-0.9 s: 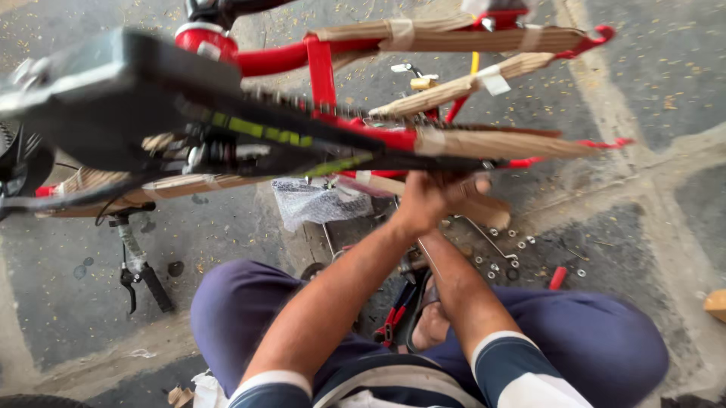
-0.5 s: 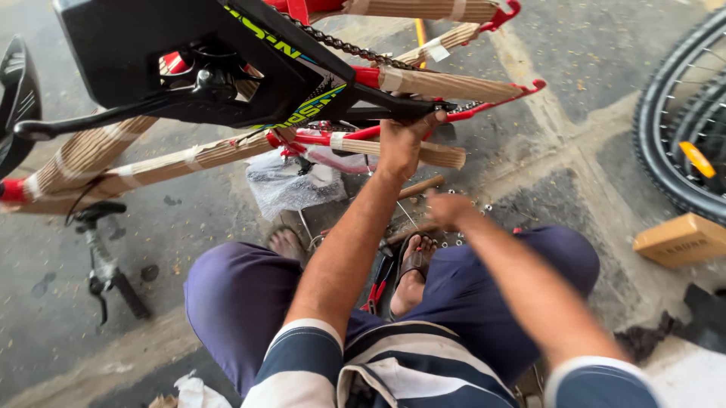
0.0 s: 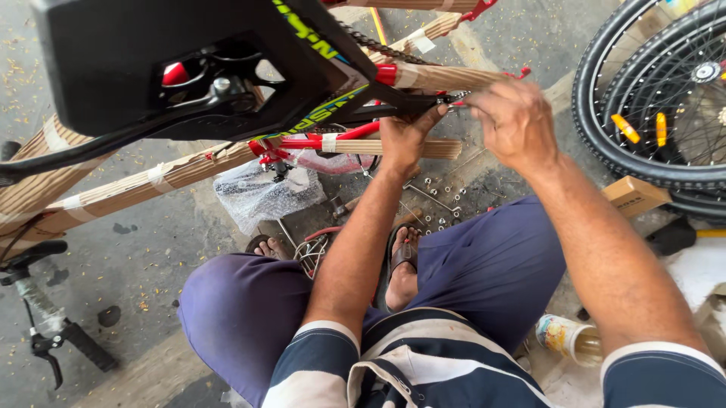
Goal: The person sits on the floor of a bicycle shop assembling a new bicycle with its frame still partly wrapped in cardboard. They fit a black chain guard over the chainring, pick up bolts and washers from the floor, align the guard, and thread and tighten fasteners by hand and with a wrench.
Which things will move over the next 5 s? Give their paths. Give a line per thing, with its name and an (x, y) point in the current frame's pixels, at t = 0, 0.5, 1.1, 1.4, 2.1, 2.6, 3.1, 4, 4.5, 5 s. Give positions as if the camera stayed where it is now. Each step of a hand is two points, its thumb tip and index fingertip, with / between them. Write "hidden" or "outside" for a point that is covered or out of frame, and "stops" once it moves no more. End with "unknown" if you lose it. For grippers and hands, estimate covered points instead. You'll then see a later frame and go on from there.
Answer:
black chain guard with green lettering: (227, 70) (234, 76) (237, 70) (233, 68) (234, 68) (232, 72) (235, 69) (239, 65) stops
left hand: (443, 110)/(431, 94) (445, 111)/(437, 97) (441, 108)/(438, 99) (441, 110)/(434, 97) (440, 110)/(433, 97) (433, 114)/(433, 97) (435, 110)/(433, 96) (433, 109)/(434, 96) (426, 112)/(429, 96) (432, 107)/(429, 92)
right hand: (478, 110)/(470, 105) (469, 106)/(458, 98) (449, 115)/(448, 114) (459, 121)/(457, 114) (449, 114)/(450, 113) (444, 108)/(450, 99) (446, 109)/(452, 110) (441, 108)/(451, 103) (451, 112)/(459, 114) (445, 114)/(452, 106)

